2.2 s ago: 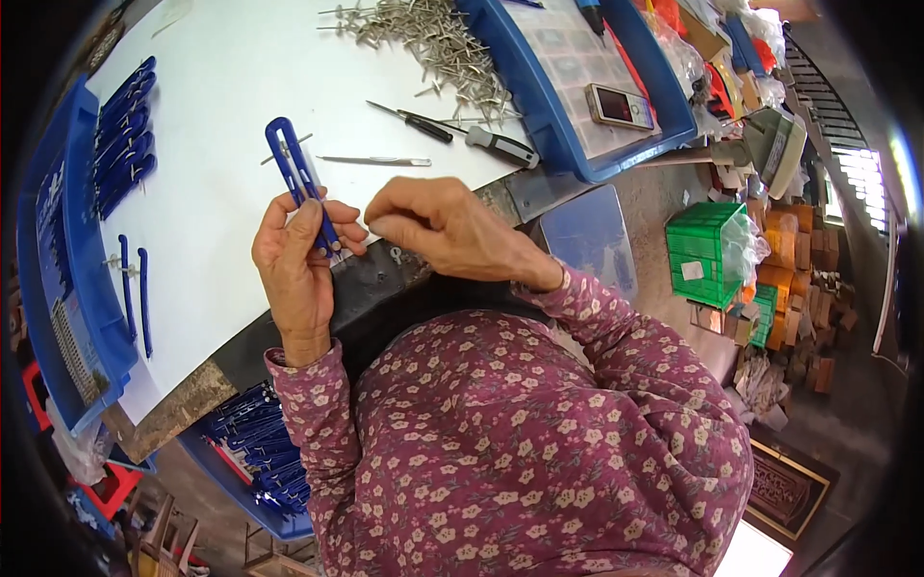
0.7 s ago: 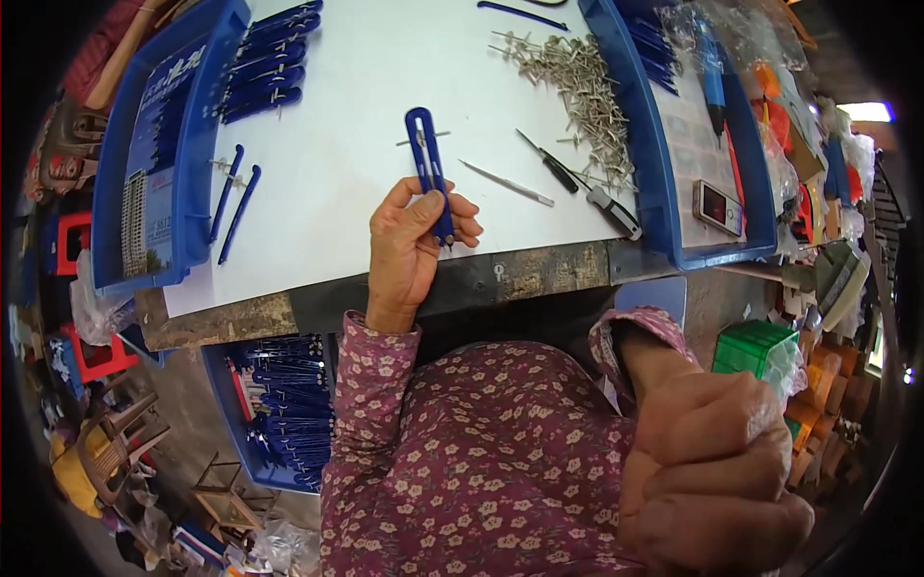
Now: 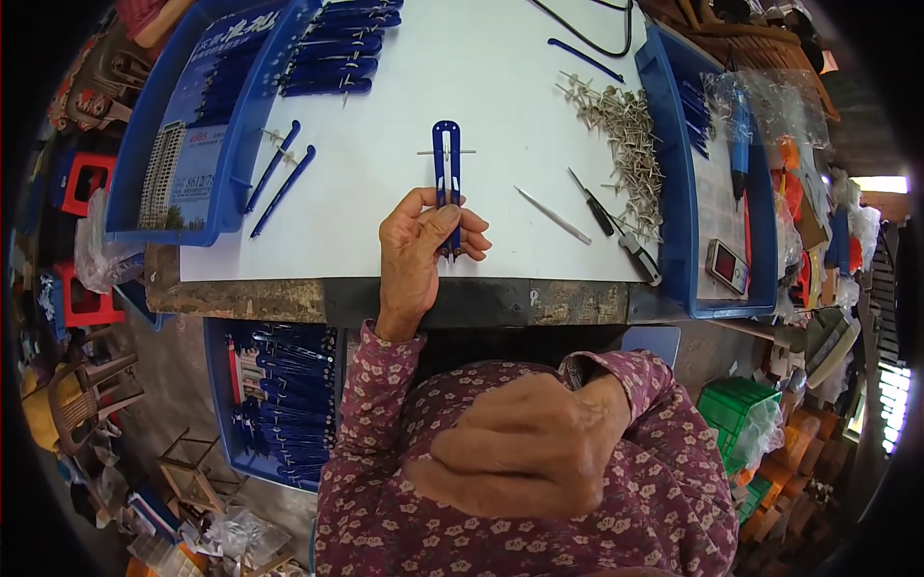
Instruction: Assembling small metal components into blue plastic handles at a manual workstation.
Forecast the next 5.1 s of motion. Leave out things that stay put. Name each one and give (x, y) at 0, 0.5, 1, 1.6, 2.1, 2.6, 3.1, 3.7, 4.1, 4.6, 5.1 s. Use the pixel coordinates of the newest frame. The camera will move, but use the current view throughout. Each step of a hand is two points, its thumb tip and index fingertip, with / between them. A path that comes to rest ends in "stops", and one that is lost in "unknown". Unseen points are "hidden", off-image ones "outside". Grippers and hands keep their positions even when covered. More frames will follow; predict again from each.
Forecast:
assembled blue bow compass: (448, 185) (451, 184) (448, 185) (442, 188) (443, 184) (370, 117) (371, 70) (351, 103) (355, 83) (364, 20) (338, 25)
left hand: (452, 206)/(461, 203) (455, 204)/(466, 200) (454, 202)/(465, 198) (447, 205)/(455, 206) (446, 199)/(455, 200) (368, 126)/(374, 132) (363, 78)/(360, 85) (356, 106)/(353, 110) (347, 90)/(348, 88) (400, 180)/(413, 146) (430, 224)/(438, 200)
right hand: (447, 482)/(425, 473) (453, 387)/(421, 371) (474, 340)/(461, 326) (478, 334)/(478, 323) (480, 321)/(478, 309) (486, 303)/(483, 295) (476, 262)/(473, 252) (422, 109)/(392, 74) (412, 96)/(404, 71) (420, 33)/(410, 16) (384, 26)/(380, 22)

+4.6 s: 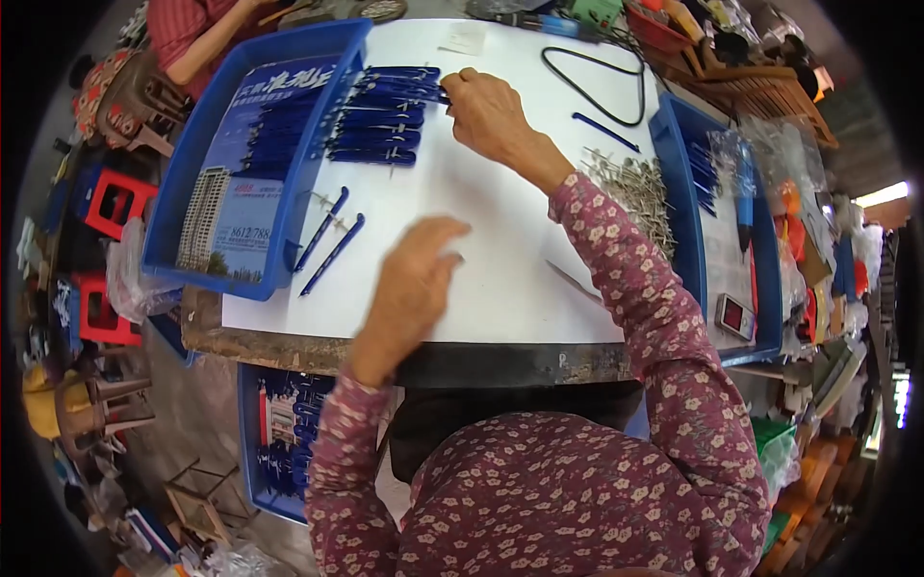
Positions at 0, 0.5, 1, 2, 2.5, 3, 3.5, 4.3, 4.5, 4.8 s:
assembled blue bow compass: (406, 92) (377, 92) (375, 100) hidden hidden hidden hidden hidden hidden hidden
blue compass leg with metal thumbwheel screw: (333, 254) (333, 254) (333, 254) (333, 254) (345, 241) (459, 261) (489, 278) stops
left hand: (448, 257)/(460, 226) (469, 294)/(477, 273) (471, 294)/(478, 276) (382, 262)/(386, 241) (334, 248)/(338, 220) (451, 252)/(458, 216) (480, 237)/(491, 244) (475, 243)/(483, 247) stops
right hand: (457, 109)/(448, 91) (421, 97)/(417, 92) (416, 99)/(411, 92) (440, 195)/(423, 177) (584, 333)/(579, 313) (616, 342)/(610, 319) (649, 339)/(641, 313) (686, 196)/(685, 188) (683, 195)/(685, 189) (682, 205)/(685, 195)

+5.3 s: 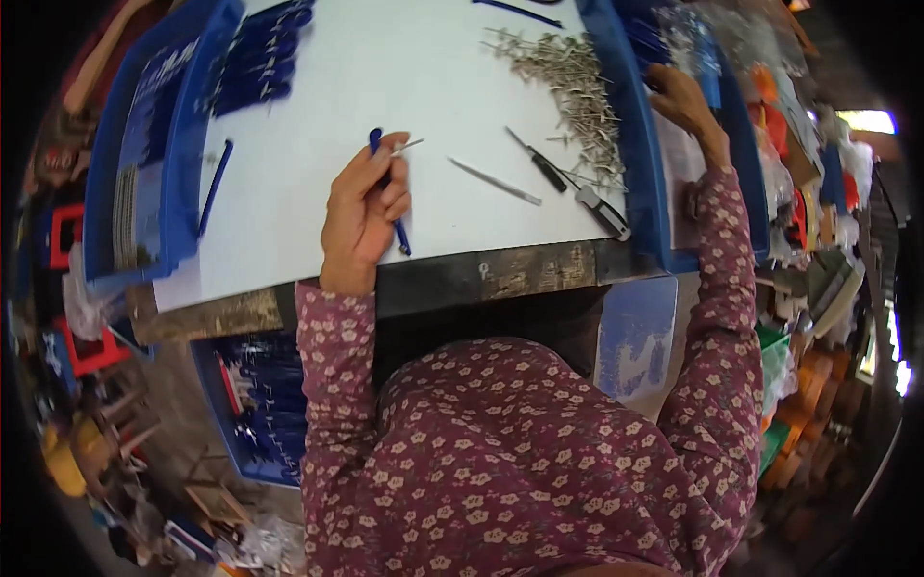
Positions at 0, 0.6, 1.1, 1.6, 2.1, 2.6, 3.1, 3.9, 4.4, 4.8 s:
blue compass leg with metal thumbwheel screw: (388, 192) (394, 192) (431, 164) (425, 154) (439, 164) (435, 166) (432, 169) (436, 167) (429, 165) (424, 162)
blue plastic compass leg: (657, 89) (639, 133) (541, 161) (507, 141) (509, 142) (499, 141) (489, 140) (490, 136) (485, 134) (481, 134)
left hand: (381, 149)/(403, 139) (395, 157)/(409, 138) (441, 130)/(453, 111) (428, 110)/(443, 97) (444, 112)/(454, 104) unknown
right hand: (656, 92)/(658, 80) (639, 113)/(625, 115) (538, 131)/(522, 140) (513, 111)/(479, 113) (514, 114)/(477, 111) (499, 111)/(475, 104) (491, 112)/(469, 109) (487, 111)/(467, 107) (477, 110)/(463, 101) (475, 110)/(460, 100)

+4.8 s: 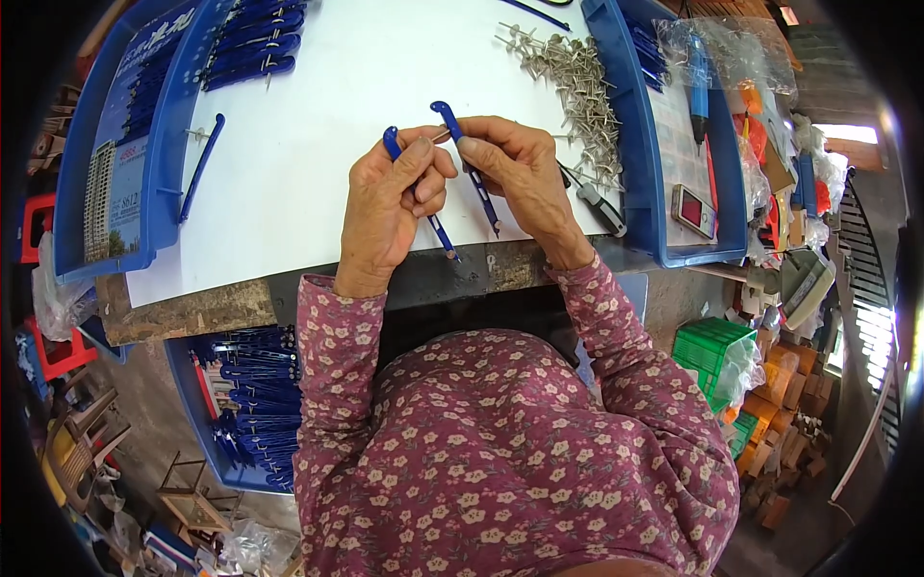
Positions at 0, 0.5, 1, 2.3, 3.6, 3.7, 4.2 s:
left hand: (420, 142)/(444, 132) (424, 143)/(445, 136) (427, 141)/(450, 130) (441, 138)/(458, 127) (444, 143)/(450, 135) (446, 143)/(452, 136) (457, 147)/(459, 143)
right hand: (465, 145)/(451, 131) (466, 142)/(454, 129) (467, 136)/(460, 127) (468, 130)/(455, 112) (462, 148)/(453, 107) (463, 151)/(462, 98) (472, 156)/(462, 104)

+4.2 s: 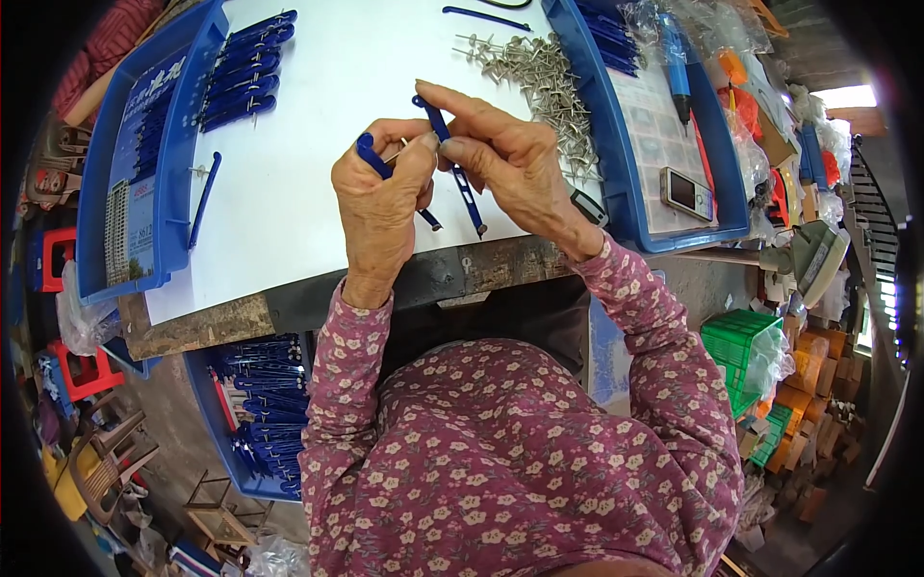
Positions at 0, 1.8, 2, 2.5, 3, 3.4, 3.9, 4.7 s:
blue compass leg with metal thumbwheel screw: (397, 182) (392, 176) (397, 176) (393, 185) (402, 192) (398, 195) (385, 187) (364, 204)
blue plastic compass leg: (452, 164) (456, 167) (467, 163) (471, 168) (465, 170) (462, 172) (452, 179) (370, 196)
left hand: (428, 138)/(431, 135) (433, 140)/(437, 141) (445, 140)/(446, 143) (436, 147)/(438, 139) (430, 154)/(434, 143) (426, 160)/(430, 148) (400, 153)/(398, 123) (331, 157)/(352, 158)
right hand: (443, 145)/(424, 93) (456, 148)/(438, 98) (474, 138)/(445, 99) (479, 141)/(433, 115) (462, 141)/(426, 130) (459, 144)/(421, 136) (454, 152)/(412, 146) (451, 222)/(435, 220)

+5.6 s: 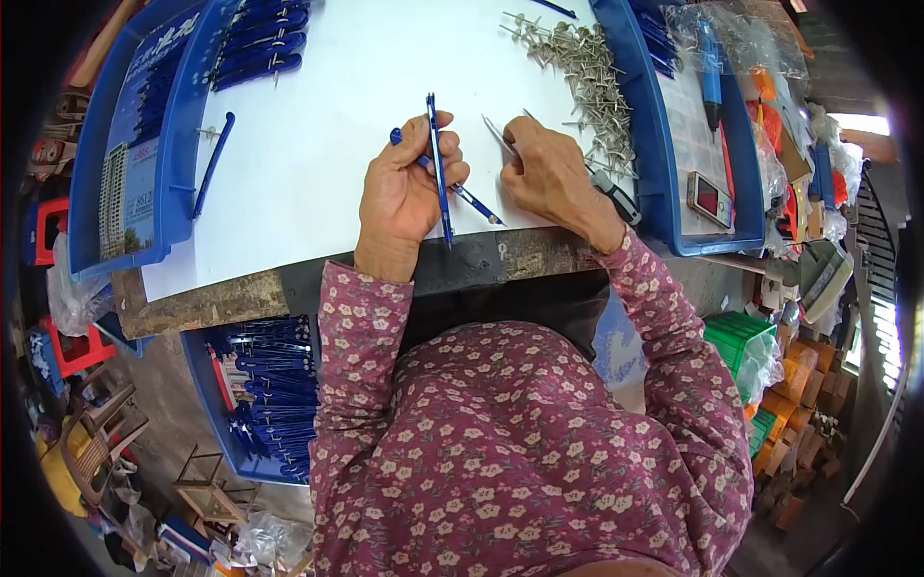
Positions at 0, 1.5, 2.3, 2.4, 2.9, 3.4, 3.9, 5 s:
blue compass leg with metal thumbwheel screw: (445, 177) (443, 168) (448, 178) (448, 177) (443, 174) (452, 174) (463, 169) (472, 169)
blue plastic compass leg: (439, 169) (447, 158) (461, 174) (460, 174) (437, 162) (456, 163) (477, 159) (519, 147)
slim pointed silver metal tool: (508, 146) (480, 150) (513, 140) (509, 140) (513, 141) hidden hidden hidden
left hand: (417, 119)/(443, 120) (428, 112)/(447, 117) (458, 129)/(471, 137) (453, 125)/(466, 133) (415, 115)/(443, 115) (434, 118)/(459, 109) (458, 112)/(476, 94) (484, 124)/(498, 113)
right hand: (517, 160)/(520, 142) (496, 162)/(487, 164) (530, 136)/(540, 137) (526, 138)/(538, 138) (518, 156)/(518, 145) (479, 148)/(479, 129) (472, 138)/(473, 136) (526, 109)/(495, 119)

